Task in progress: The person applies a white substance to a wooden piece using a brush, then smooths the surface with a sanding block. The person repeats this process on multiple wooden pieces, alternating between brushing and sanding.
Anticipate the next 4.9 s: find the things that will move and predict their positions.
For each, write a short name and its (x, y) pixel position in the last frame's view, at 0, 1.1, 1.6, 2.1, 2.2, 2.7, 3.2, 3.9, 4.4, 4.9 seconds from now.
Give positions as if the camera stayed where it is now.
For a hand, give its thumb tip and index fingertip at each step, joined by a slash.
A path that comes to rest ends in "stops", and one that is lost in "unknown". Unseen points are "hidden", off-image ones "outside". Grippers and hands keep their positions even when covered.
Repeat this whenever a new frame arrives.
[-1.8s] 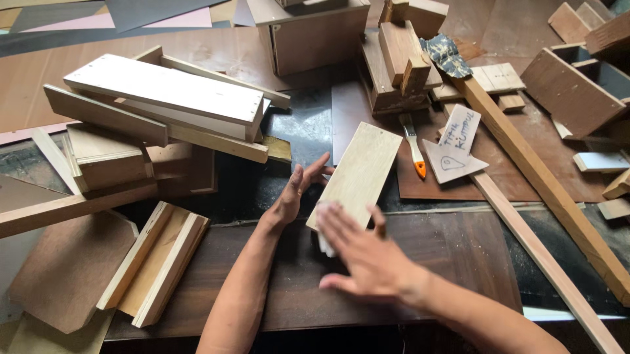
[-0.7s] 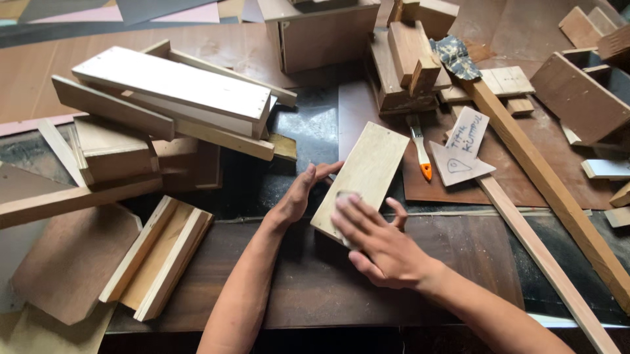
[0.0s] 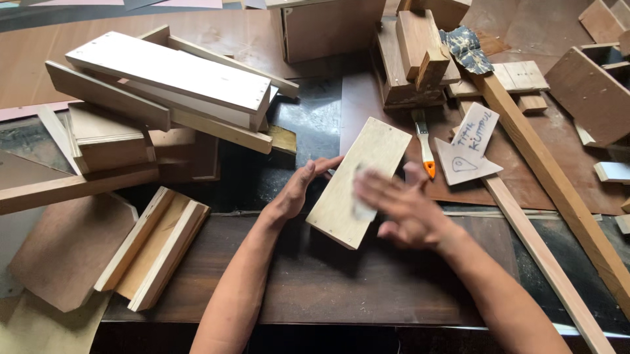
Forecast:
folded piece of sandpaper: (364, 195) (405, 159) (387, 177) (377, 177) (397, 162) (395, 169) (393, 173) (401, 159) (409, 149) (399, 157)
left hand: (310, 164)/(344, 158) (335, 180)/(347, 156) (327, 181)/(343, 158) (329, 180)/(345, 154) (328, 180)/(344, 154) (332, 187)/(349, 164) stops
right hand: (378, 223)/(360, 184) (401, 182)/(391, 155) (388, 202)/(376, 169) (381, 213)/(367, 178) (394, 192)/(387, 157) (392, 198)/(382, 166) (395, 205)/(381, 175) (390, 201)/(384, 168) (398, 188)/(397, 152) (388, 200)/(388, 155)

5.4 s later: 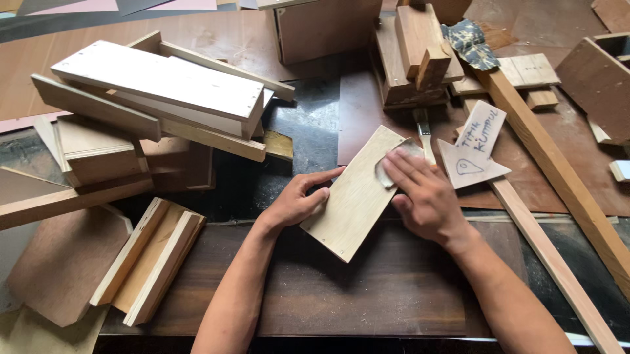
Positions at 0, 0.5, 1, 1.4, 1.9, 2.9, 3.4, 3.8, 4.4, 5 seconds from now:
folded piece of sandpaper: (395, 164) (399, 165) (370, 189) (339, 229) (346, 220) (387, 177) (405, 158) (365, 194) (390, 160) (380, 148)
right hand: (386, 204)/(379, 164) (380, 203)/(382, 167) (365, 229)/(361, 189) (352, 298)/(335, 236) (356, 293)/(342, 226) (376, 214)/(379, 183) (391, 191)/(393, 163) (367, 234)/(360, 196) (379, 185)/(374, 164) (373, 167)/(373, 145)

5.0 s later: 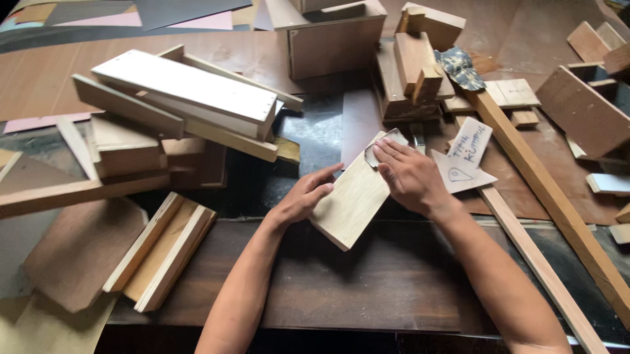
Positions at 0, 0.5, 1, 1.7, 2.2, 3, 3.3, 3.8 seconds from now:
small pale plywood box: (359, 192) (371, 163) (367, 163) (373, 162) (371, 162) (368, 166) stops
folded piece of sandpaper: (383, 148) (393, 140) (393, 132) (340, 162) (330, 164) (405, 129) (364, 161) (389, 162)
left hand: (331, 189)/(340, 164) (334, 214)/(313, 138) (340, 216)/(307, 137) (342, 215)/(306, 138) (342, 216)/(301, 140) (343, 218)/(302, 141) (336, 220)/(325, 154) (339, 220)/(327, 159)
right hand: (377, 166)/(376, 147) (366, 147)/(383, 134) (371, 145)/(379, 136) (339, 181)/(335, 157) (327, 182)/(322, 161) (388, 129)/(397, 121) (352, 178)/(363, 156) (371, 173)/(384, 153)

